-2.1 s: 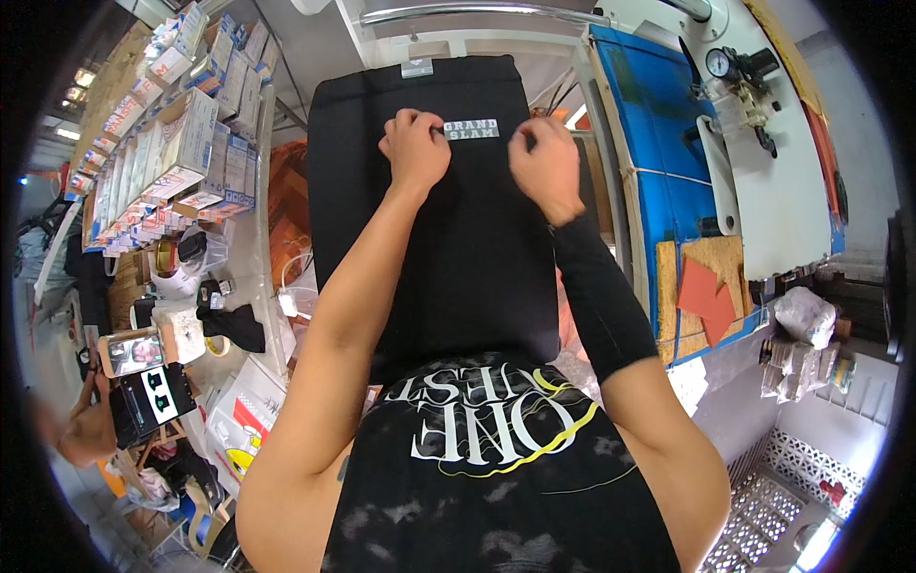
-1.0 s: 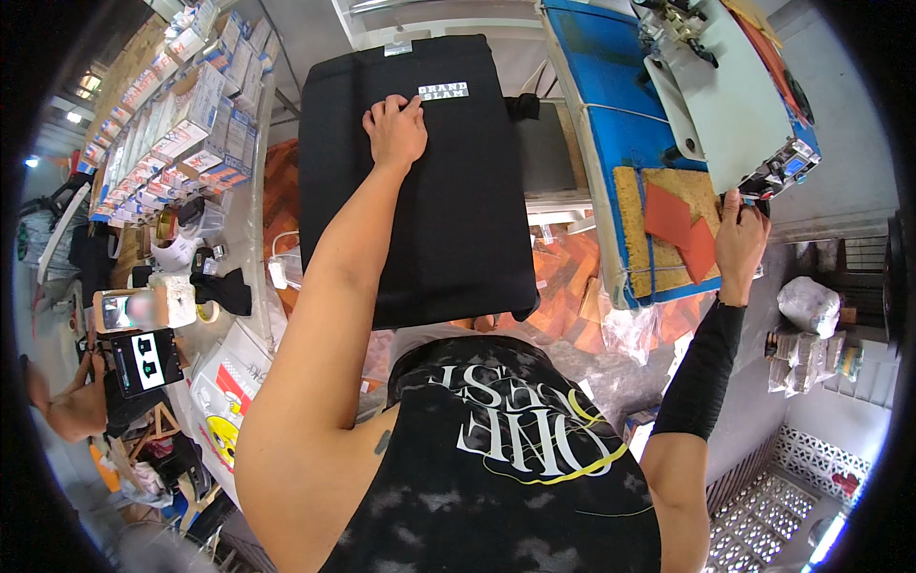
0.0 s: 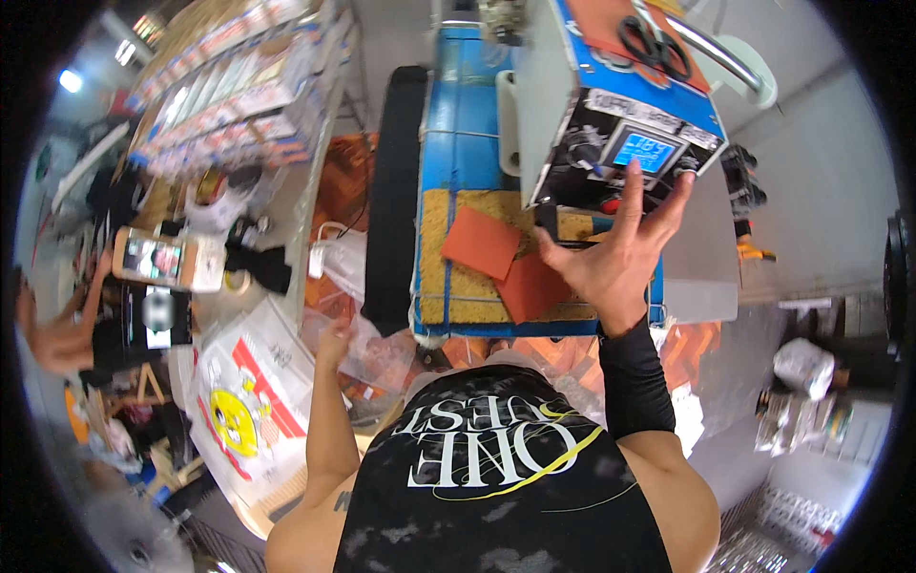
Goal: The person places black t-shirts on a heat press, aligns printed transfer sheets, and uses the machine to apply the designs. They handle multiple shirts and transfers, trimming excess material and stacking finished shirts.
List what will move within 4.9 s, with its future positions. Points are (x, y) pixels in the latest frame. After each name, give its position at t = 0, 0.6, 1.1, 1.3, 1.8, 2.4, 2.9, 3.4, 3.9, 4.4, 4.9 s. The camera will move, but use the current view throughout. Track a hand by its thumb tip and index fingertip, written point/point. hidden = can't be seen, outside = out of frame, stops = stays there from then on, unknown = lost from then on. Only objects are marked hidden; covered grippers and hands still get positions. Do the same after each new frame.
sliding heat press head with blue platen: (551, 172) (527, 186) (542, 183) stops
black Dink Responsibly t-shirt: hidden outside outside outside outside outside outside outside outside (463, 561) (546, 448)
translucent Dink transfer film: hidden outside outside outside outside outside (392, 571) (361, 443) (428, 390) (397, 434) hidden
left hand: (353, 329)/(347, 321) (459, 433)/(459, 432) (461, 568)/outside outside (523, 564)/outside (526, 564)/outside outside outside outside (518, 557)/(507, 555) (535, 510)/(522, 510)
right hand: (552, 229)/(637, 157) (551, 232)/(561, 205) (383, 445)/(372, 428) (411, 572)/(403, 570) outside outside outside (408, 408)/(401, 409) (495, 380)/(498, 373) (471, 504)/(454, 524) (620, 396)/(604, 391)

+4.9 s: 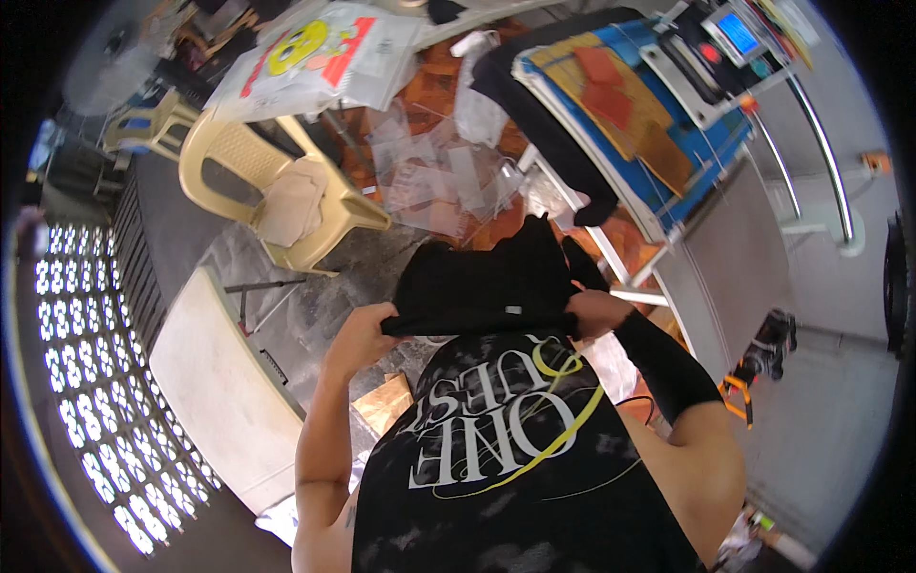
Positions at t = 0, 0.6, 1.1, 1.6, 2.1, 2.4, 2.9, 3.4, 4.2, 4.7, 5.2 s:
black Dink Responsibly t-shirt: (487, 286) (792, 339) (748, 269) (753, 260) (750, 267) (747, 270) (748, 278) (772, 288) (841, 235) (819, 276) (794, 288)
left hand: (408, 340)/(397, 326) (746, 172)/(739, 162) (760, 132)/(753, 132) (767, 221)/(767, 214) (694, 302)/(703, 298) (686, 282)/(694, 276) (665, 268)/(663, 261) (708, 249)/(714, 248) (826, 86)/(822, 78) (741, 185)/(740, 180) (668, 226)/(667, 220)
right hand: (577, 338)/(565, 323) (800, 430)/(803, 417) (801, 287)/(801, 286) (777, 275)/(786, 270) (724, 345)/(741, 346) (715, 362)/(729, 362) (712, 380)/(715, 380) (726, 388)/(727, 384) (861, 345)/(864, 335) (769, 381)/(774, 372) (720, 405)/(723, 397)

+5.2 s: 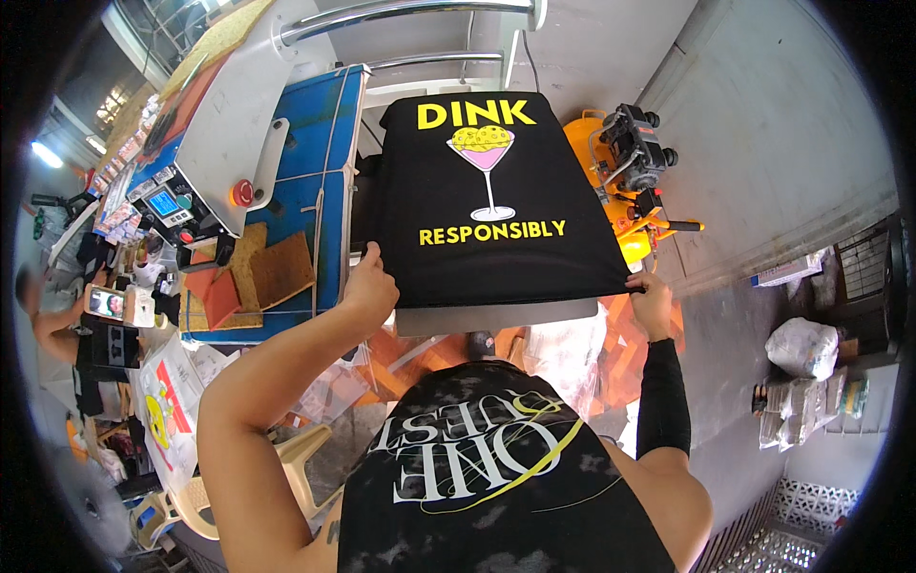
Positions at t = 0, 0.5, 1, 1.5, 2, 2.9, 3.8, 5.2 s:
black t-shirt with small Grand Slam logo: hidden hidden (265, 353) (265, 353) (265, 353) (265, 353) (302, 238) (213, 429)
sliding heat press head with blue platen: (250, 186) (250, 186) (250, 186) (250, 186) (251, 206) (341, 167) (530, 167) (496, 158)
black Dink Responsibly t-shirt: (490, 198) (485, 211) (317, 213) stops
left hand: (372, 305)/(373, 294) (377, 309)/(373, 299) (473, 336)/(476, 303) (461, 333)/(440, 294) (242, 251)/(217, 246) (400, 314)/(377, 282) (215, 302)/(224, 302) (283, 282)/(286, 284)
right hand: (635, 291)/(630, 283) (634, 305)/(629, 295) (493, 321)/(508, 284) (544, 294)/(570, 272) (602, 288)/(619, 275) (396, 241)/(411, 192) (601, 151)/(647, 151) outside

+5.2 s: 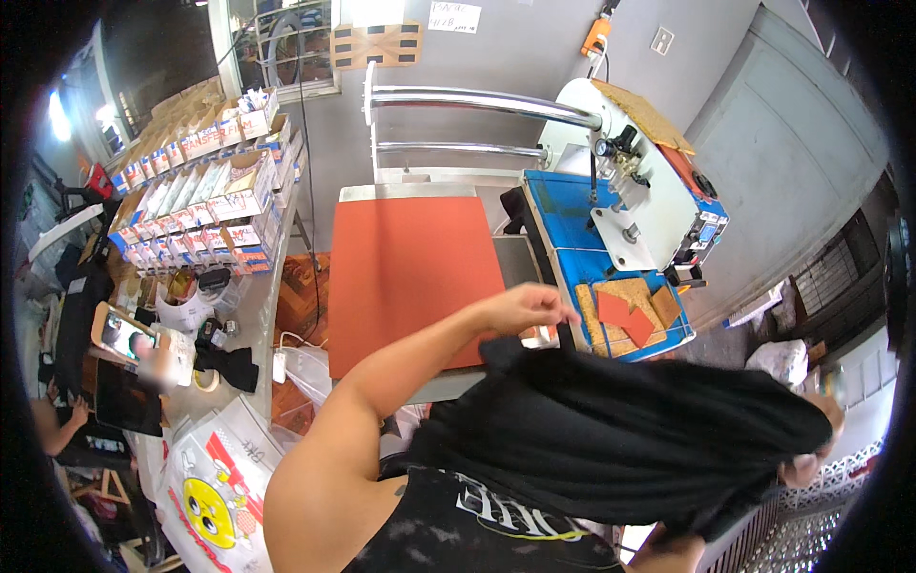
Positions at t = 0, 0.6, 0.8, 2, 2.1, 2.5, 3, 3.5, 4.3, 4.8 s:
black t-shirt with small Grand Slam logo: (630, 430) (591, 460) (555, 456) (378, 370) (389, 352) (411, 249) (427, 294) (428, 282) (409, 285) (410, 286)
left hand: (559, 321)/(554, 324) (539, 467)/(554, 441) (451, 470)/(449, 453) (222, 384)/(220, 380) (209, 379)/(206, 374) (238, 174)/(238, 179) (388, 252)/(379, 247) (210, 330)/(211, 323) (280, 187)/(281, 192) (300, 181)/(299, 183)
right hand: (788, 456)/(796, 429) (636, 481)/(630, 469) (643, 428)/(644, 416) (598, 351)/(596, 347) (619, 329)/(613, 324) (579, 164)/(581, 164) (567, 222)/(571, 226) (709, 299)/(710, 291) (538, 182)/(538, 182) (508, 178)/(513, 173)

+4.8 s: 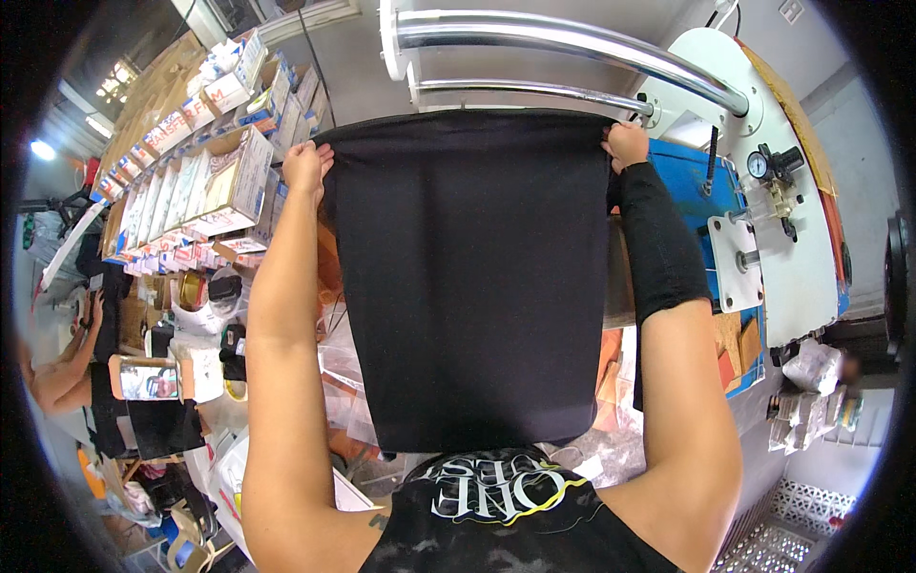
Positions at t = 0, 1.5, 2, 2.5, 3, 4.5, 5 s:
black t-shirt with small Grand Slam logo: (472, 279) (473, 311) (475, 337) (489, 334) (478, 289) (476, 287) (475, 299)
left hand: (316, 140)/(316, 140) (327, 410)/(333, 404) (329, 414)/(335, 402) (317, 404)/(325, 398) (337, 265)/(379, 268) (380, 340)/(393, 344) (382, 381)/(381, 379)
right hand: (601, 132)/(607, 124) (632, 382)/(617, 371) (619, 389)/(595, 389) (623, 388)/(616, 377) (610, 254)/(578, 255) (597, 313)/(573, 319) (619, 339)/(617, 335)

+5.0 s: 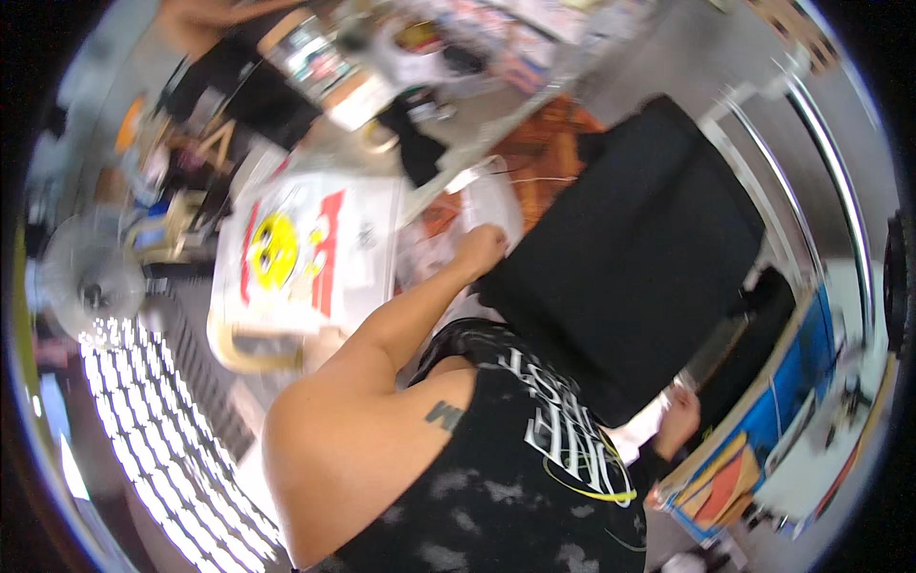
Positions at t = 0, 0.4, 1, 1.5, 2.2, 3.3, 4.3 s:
transfer sheet with yellow ball cartoon: (301, 251) (301, 251) (292, 223) (244, 217) (637, 228) (645, 264) (636, 280)
black-handled scissors: hidden hidden hidden hidden (600, 420) (608, 376) (654, 343)
left hand: (502, 245)/(499, 243) (367, 293)/(355, 249) (245, 245)/(249, 245) (201, 176)/(212, 173) (639, 263)/(653, 229) (624, 345)/(634, 347) (618, 362)/(627, 366)

